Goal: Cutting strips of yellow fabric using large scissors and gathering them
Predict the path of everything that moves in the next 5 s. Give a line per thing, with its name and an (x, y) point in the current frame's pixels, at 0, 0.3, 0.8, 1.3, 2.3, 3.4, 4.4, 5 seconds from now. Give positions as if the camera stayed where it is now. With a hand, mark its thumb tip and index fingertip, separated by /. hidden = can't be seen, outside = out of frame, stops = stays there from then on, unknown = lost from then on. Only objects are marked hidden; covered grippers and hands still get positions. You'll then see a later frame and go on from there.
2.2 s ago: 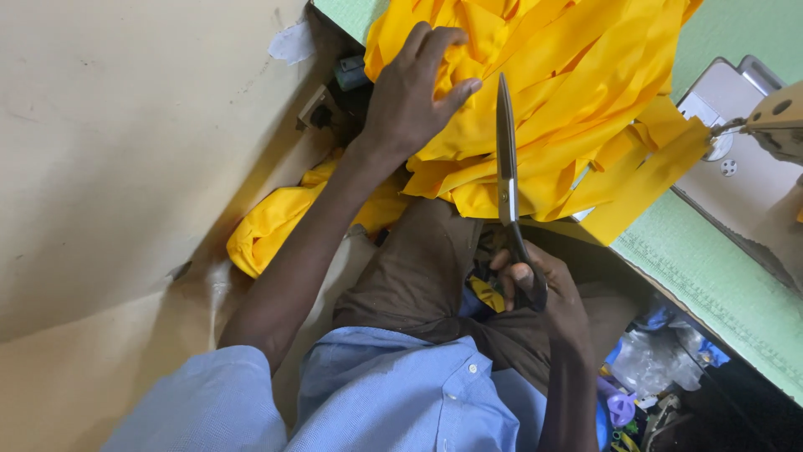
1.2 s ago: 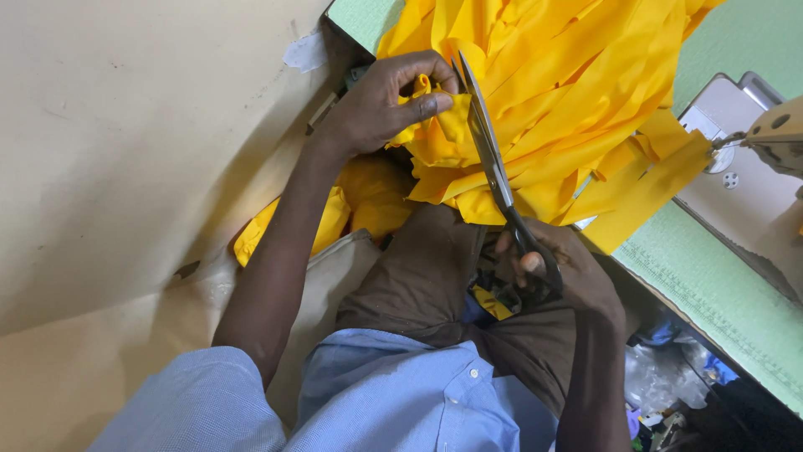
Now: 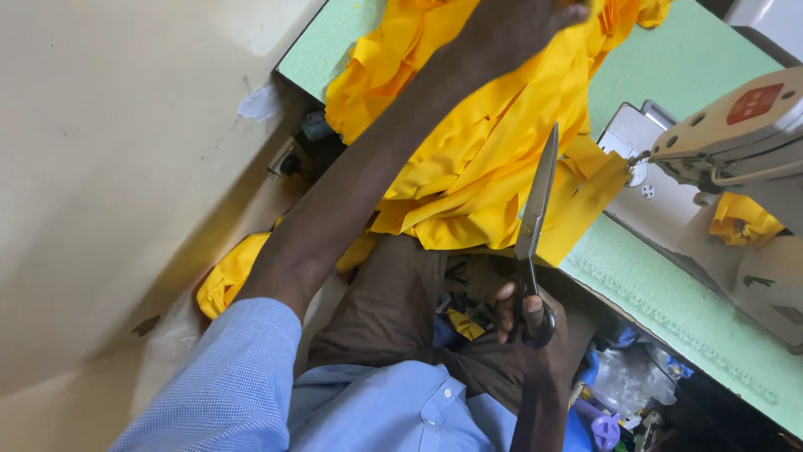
large black-handled scissors: (529, 236) (538, 238) (436, 233) (437, 216) (482, 238) (474, 197) (490, 222) (521, 250)
right hand: (535, 298)/(499, 296) (538, 303)/(505, 301) (441, 297)/(431, 299) (443, 281)/(443, 287) (499, 310)/(460, 301) (488, 263)/(477, 267) (495, 289)/(480, 287) (520, 306)/(494, 307)

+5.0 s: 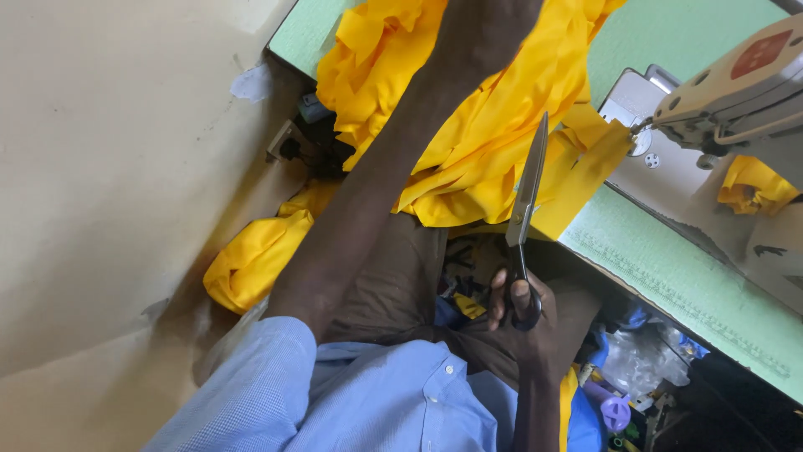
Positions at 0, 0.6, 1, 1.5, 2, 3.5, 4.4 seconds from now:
large black-handled scissors: (521, 223) (458, 221) (422, 207) (455, 206) (458, 175) (462, 216) (411, 195)
pile of yellow fabric strips: (477, 107) (466, 106) (467, 104) (472, 107) (471, 104) (471, 95) (463, 94)
left hand: (532, 12)/(522, 16) (376, 120)/(380, 114) (385, 134)/(386, 81) (428, 107)/(414, 76) (412, 75)/(406, 73) (365, 76)/(374, 82) (363, 74)/(367, 85)
right hand: (519, 279)/(495, 282) (468, 289)/(452, 294) (436, 268)/(424, 274) (463, 265)/(442, 269) (457, 236)/(456, 245) (482, 291)/(454, 289) (427, 261)/(413, 266)

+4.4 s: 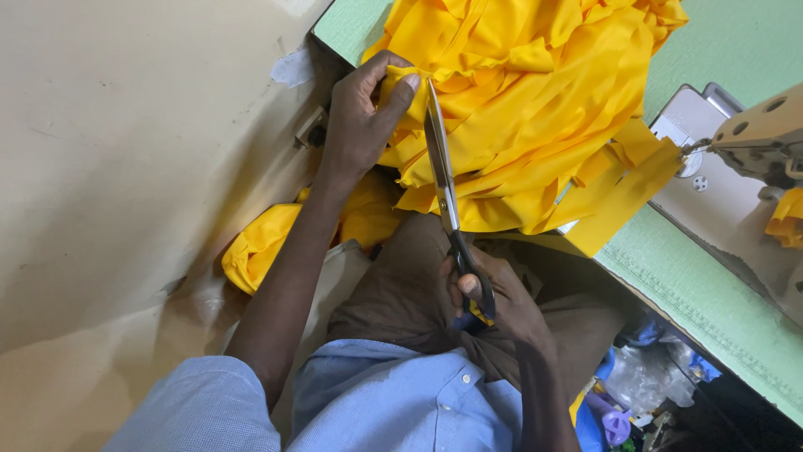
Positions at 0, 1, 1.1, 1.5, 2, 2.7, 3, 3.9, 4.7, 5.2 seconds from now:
large black-handled scissors: (448, 205) (484, 215) (475, 208) (494, 181) (554, 212) (437, 216) (441, 199) (469, 199) (468, 238) (468, 209)
left hand: (414, 77)/(415, 87) (456, 81)/(453, 88) (453, 78)/(451, 85) (448, 66)/(455, 52) (514, 54)/(511, 62) (407, 96)/(415, 72) (402, 99)/(395, 57) (416, 99)/(423, 87) (425, 121)/(437, 111) (418, 102)/(423, 80)
right hand: (462, 277)/(442, 277) (496, 286)/(465, 284) (490, 276)/(461, 274) (491, 249)/(479, 253) (548, 281)/(514, 276) (451, 292)/(430, 298) (441, 269)/(436, 274) (467, 265)/(460, 271) (487, 312)/(456, 307) (473, 279)/(463, 285)

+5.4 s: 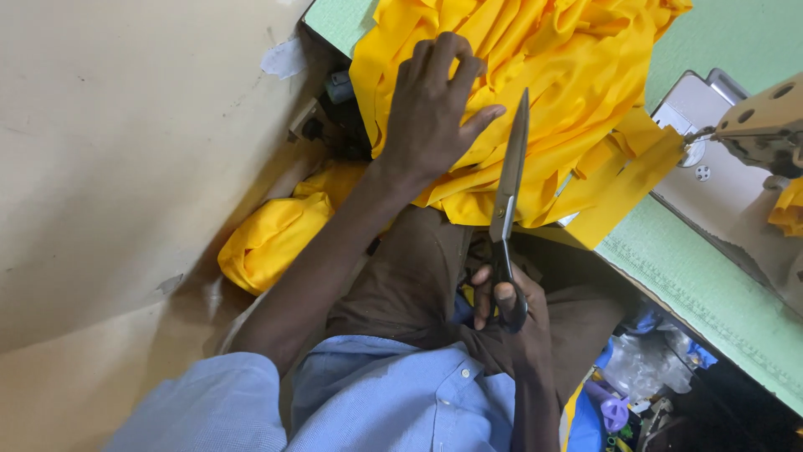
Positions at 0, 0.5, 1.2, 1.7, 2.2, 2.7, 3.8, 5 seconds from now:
large black-handled scissors: (503, 213) (540, 222) (440, 212) (451, 213) (506, 233) (515, 230) (470, 212) (486, 229)
left hand: (492, 100)/(473, 74) (456, 146)/(455, 140) (414, 117)/(413, 86) (407, 108)/(407, 80) (464, 133)/(470, 133) (447, 109)/(447, 108) (435, 112)/(432, 99) (445, 120)/(451, 113)
right hand: (504, 285)/(476, 281) (535, 309)/(500, 294) (450, 295)/(429, 290) (459, 294)/(436, 288) (509, 305)/(475, 295) (518, 320)/(480, 303) (473, 288)/(449, 283) (507, 300)/(478, 299)

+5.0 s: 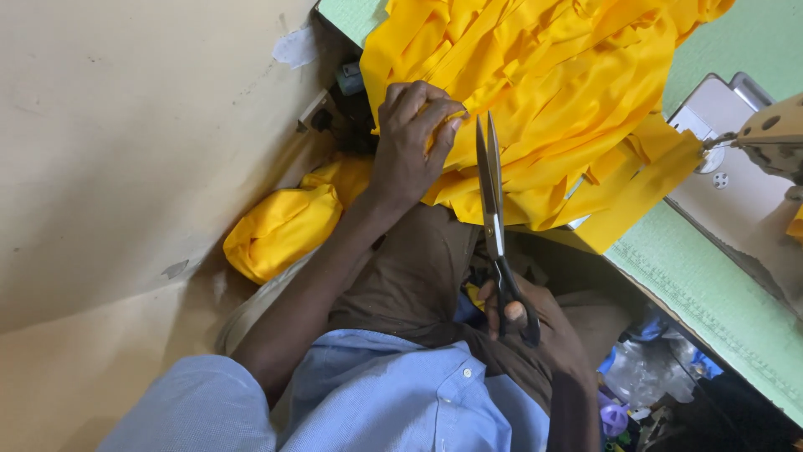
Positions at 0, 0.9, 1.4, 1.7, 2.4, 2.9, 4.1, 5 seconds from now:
large black-handled scissors: (493, 230) (521, 202) (521, 194) (507, 160) (557, 171) (632, 205) (474, 192) (512, 230)
pile of yellow fabric strips: (527, 100) (529, 99) (533, 85) (534, 78) (528, 82) (544, 74) (531, 94) (532, 99)
left hand: (456, 117)/(463, 110) (511, 104)/(496, 78) (488, 86)/(490, 79) (473, 66)/(475, 65) (554, 48)/(524, 36) (513, 68)/(512, 67) (447, 111)/(444, 102) (493, 114)/(487, 118)
right hand: (511, 304)/(482, 301) (528, 274)/(496, 269) (528, 258)/(506, 258) (511, 230)/(500, 236) (553, 244)/(521, 243) (613, 283)/(567, 269) (467, 274)/(468, 264) (512, 300)/(493, 296)

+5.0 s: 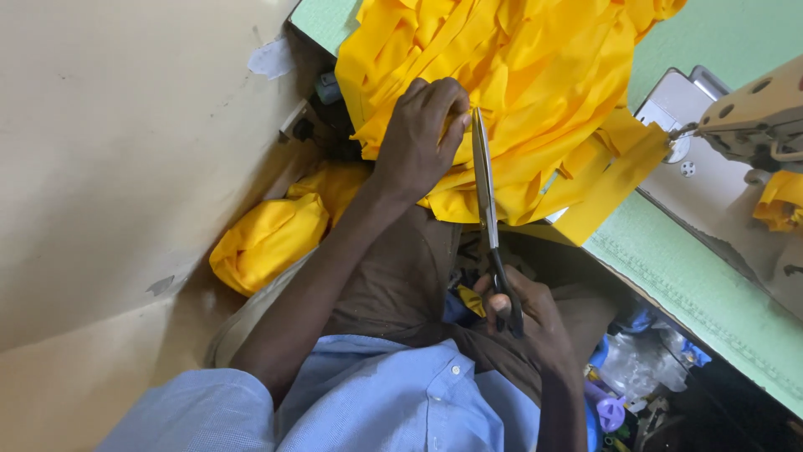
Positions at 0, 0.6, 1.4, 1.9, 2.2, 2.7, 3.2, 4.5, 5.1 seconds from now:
large black-handled scissors: (489, 226) (468, 206) (582, 240) (613, 255) (496, 246) (417, 256) (434, 231) (483, 254) (464, 253)
pile of yellow fabric strips: (499, 98) (500, 94) (511, 78) (518, 68) (499, 88) (481, 110) (495, 70) (492, 56) (492, 56)
left hand: (463, 114)/(458, 118) (422, 84)/(420, 80) unknown
right hand: (492, 293)/(476, 292) (475, 281)/(464, 280) (579, 309)/(535, 298) (605, 331)/(561, 312) (499, 324)/(477, 317) (422, 326)/(417, 324) (430, 306)/(426, 305) (469, 314)/(453, 315) (458, 317)/(443, 313)

